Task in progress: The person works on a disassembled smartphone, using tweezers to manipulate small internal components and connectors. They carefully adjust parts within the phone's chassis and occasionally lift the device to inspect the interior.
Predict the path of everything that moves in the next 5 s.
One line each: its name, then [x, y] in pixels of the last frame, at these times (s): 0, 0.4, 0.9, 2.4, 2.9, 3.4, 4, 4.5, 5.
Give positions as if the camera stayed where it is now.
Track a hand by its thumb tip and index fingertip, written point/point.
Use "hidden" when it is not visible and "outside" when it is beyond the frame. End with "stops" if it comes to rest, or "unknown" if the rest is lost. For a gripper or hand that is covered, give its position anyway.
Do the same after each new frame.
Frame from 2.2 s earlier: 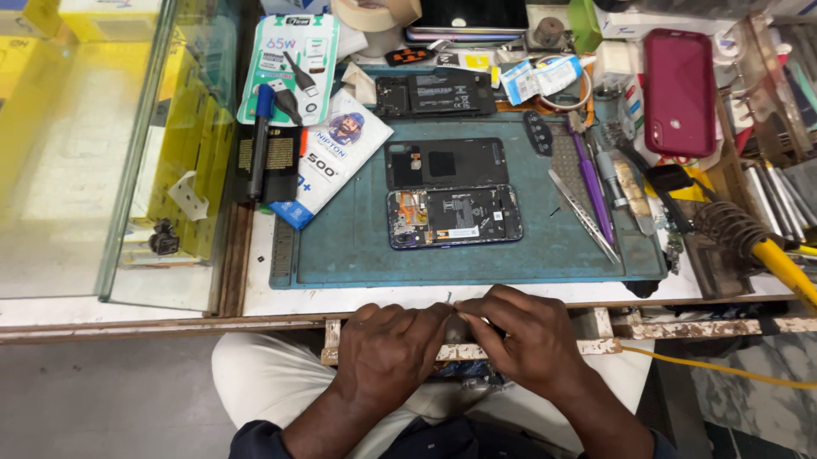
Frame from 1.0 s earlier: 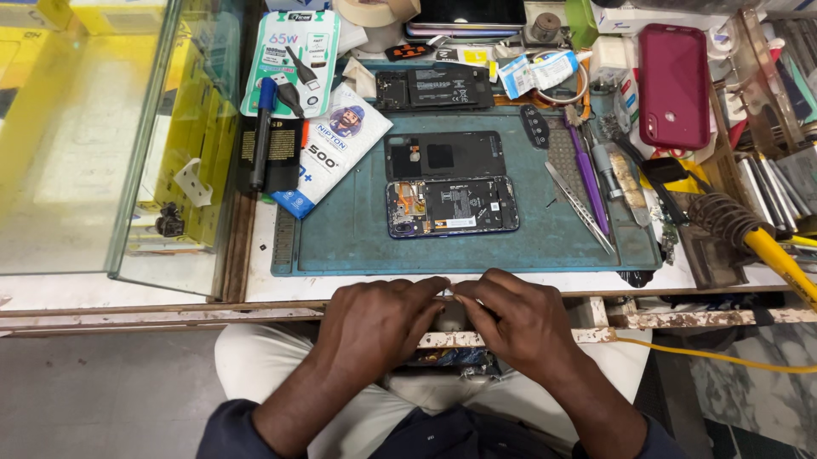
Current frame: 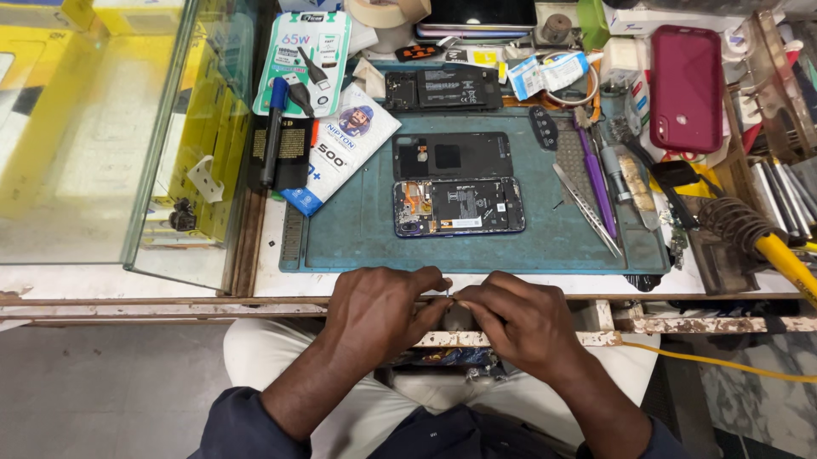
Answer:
broken razor blade piece: hidden hidden hidden [504, 311] [477, 371] [467, 336] stops
tiny blue side button: [448, 292] [451, 292] [452, 294] hidden [386, 322] [423, 333] [432, 332] stops
left hand: [449, 304]/[440, 285] [450, 304]/[441, 286] [451, 305]/[442, 286] [383, 327]/[380, 313] [371, 330]/[374, 318] [407, 328]/[416, 328] [416, 332]/[418, 338] [423, 340]/[428, 340] [414, 333]/[423, 341]
right hand: [469, 303]/[462, 291] [471, 303]/[464, 291] [471, 306]/[463, 295] [489, 311]/[487, 305] [444, 359]/[443, 353] [441, 342]/[434, 325] [449, 336]/[438, 330] [451, 338]/[441, 330] [452, 335]/[445, 331]

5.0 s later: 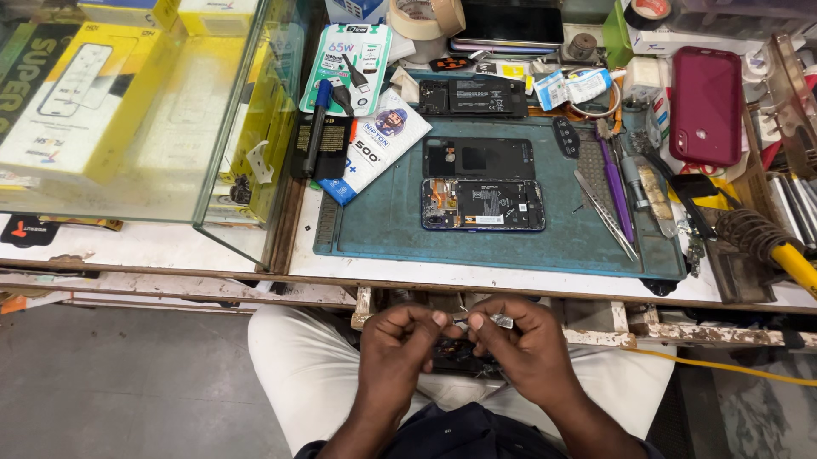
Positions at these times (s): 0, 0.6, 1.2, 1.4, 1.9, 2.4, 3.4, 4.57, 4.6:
broken razor blade piece: [495, 320] [501, 318] [504, 322] [528, 299] [592, 237] [597, 241] stops
left hand: [440, 314]/[447, 323] [380, 291]/[377, 280] [441, 318]/[445, 325] [440, 318]/[444, 322] [447, 317]/[449, 326] [450, 320]/[456, 331] [451, 325]/[458, 317] [458, 329]/[453, 316] [460, 328]/[453, 315]
right hand: [475, 321]/[468, 318] [479, 319]/[473, 317] [484, 316]/[467, 313] [522, 289]/[509, 264] [592, 243]/[590, 216] [478, 329]/[471, 312] [477, 329]/[477, 313] [478, 335]/[475, 318] [479, 335]/[476, 317]

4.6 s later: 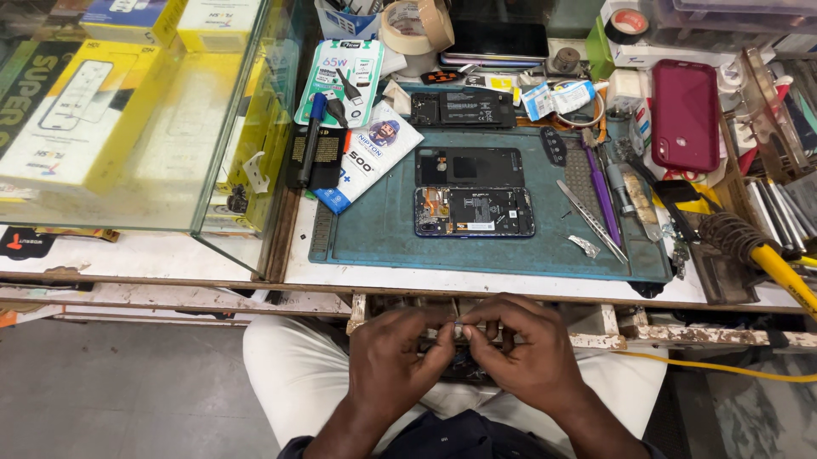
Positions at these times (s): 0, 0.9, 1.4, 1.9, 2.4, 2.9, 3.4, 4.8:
tiny blue side button: [458, 329] [465, 301] [458, 267] [452, 238] [447, 235] stops
left hand: [452, 328]/[445, 316] [453, 311]/[449, 304] [422, 250]/[417, 209] [428, 247]/[417, 165] [430, 242]/[417, 170] [430, 234]/[417, 171] [431, 233]/[417, 172] [436, 235]/[421, 166]
right hand: [471, 335]/[467, 318] [479, 307]/[478, 298] [469, 264]/[472, 257] [457, 244]/[462, 235] [455, 242]/[460, 235] [455, 240]/[457, 233] [461, 239]/[464, 229] [459, 235]/[467, 230]

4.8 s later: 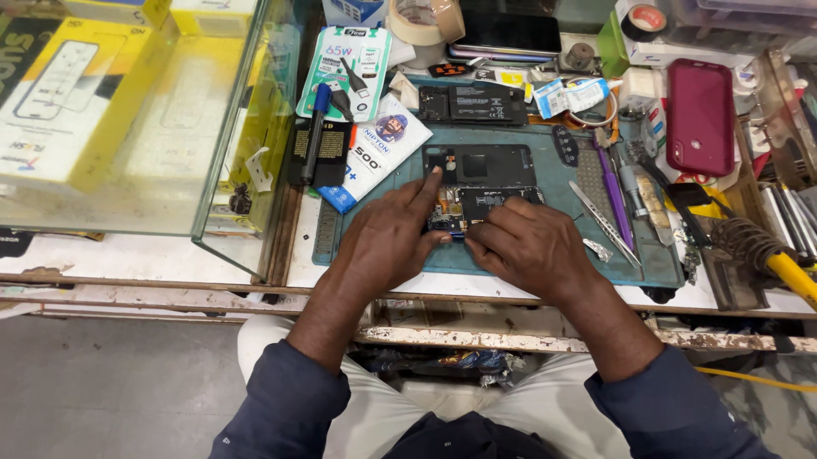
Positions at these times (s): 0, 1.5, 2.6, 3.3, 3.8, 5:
left hand: [448, 240]/[435, 168] [462, 227]/[452, 185] [473, 233]/[464, 213] stops
right hand: [472, 241]/[482, 237] [478, 223]/[485, 207] [510, 224]/[515, 209] [503, 229]/[509, 214] [499, 234]/[500, 215] [491, 227]/[492, 210]

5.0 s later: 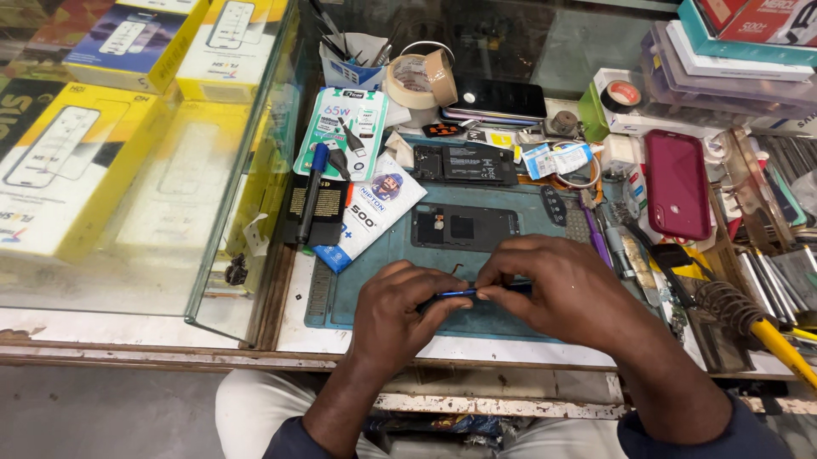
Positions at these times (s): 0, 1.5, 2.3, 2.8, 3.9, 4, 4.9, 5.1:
opened blue smartphone chassis: [470, 293] [474, 293] [473, 284] [472, 285] [472, 280] [472, 279] stops
left hand: [468, 305]/[458, 289] [468, 305]/[460, 291] [462, 296]/[459, 280] [457, 299]/[462, 284] [450, 287]/[461, 266] stops
right hand: [487, 301]/[488, 284] [492, 299]/[492, 286] [487, 295]/[488, 273] [491, 297]/[489, 281] [488, 287]/[491, 265] [488, 287]/[490, 263] [493, 285]/[491, 255] [491, 283]/[489, 253]

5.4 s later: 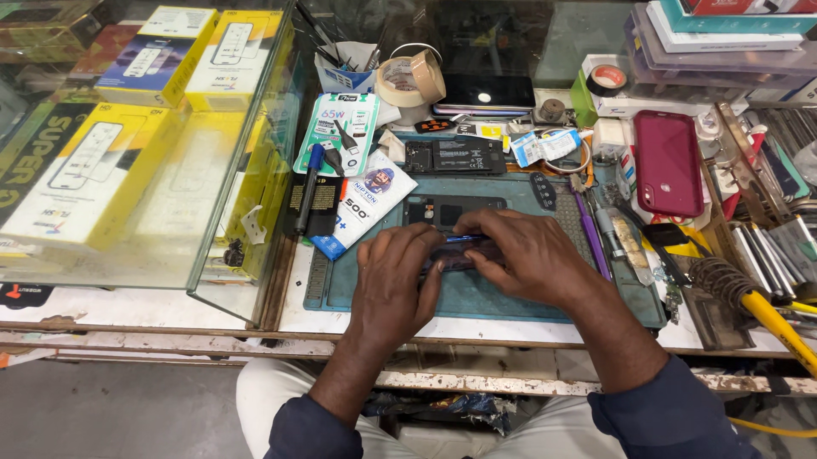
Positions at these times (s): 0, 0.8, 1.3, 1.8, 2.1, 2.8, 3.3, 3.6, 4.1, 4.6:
opened blue smartphone chassis: [458, 251] [458, 260] [459, 277] [466, 289] [472, 290] [471, 291] [472, 279] stops
metal tweezers: [586, 269] [586, 269] [586, 269] [586, 269] [586, 269] [586, 269] [586, 269] [586, 269] [578, 263] [610, 247]
left hand: [437, 267]/[439, 236] [449, 269]/[441, 253] [450, 286]/[441, 272] [448, 303]/[442, 285] [451, 325]/[432, 271] [438, 336]/[430, 243] [438, 326]/[429, 236] [433, 317]/[426, 237] stops
right hand: [470, 259]/[467, 226] [469, 271]/[472, 248] [471, 287]/[474, 266] [481, 299]/[481, 280] [484, 318]/[480, 304] [488, 330]/[474, 310] [482, 317]/[470, 297] [515, 300]/[500, 279] [587, 281]/[594, 259] [606, 260]/[609, 238]

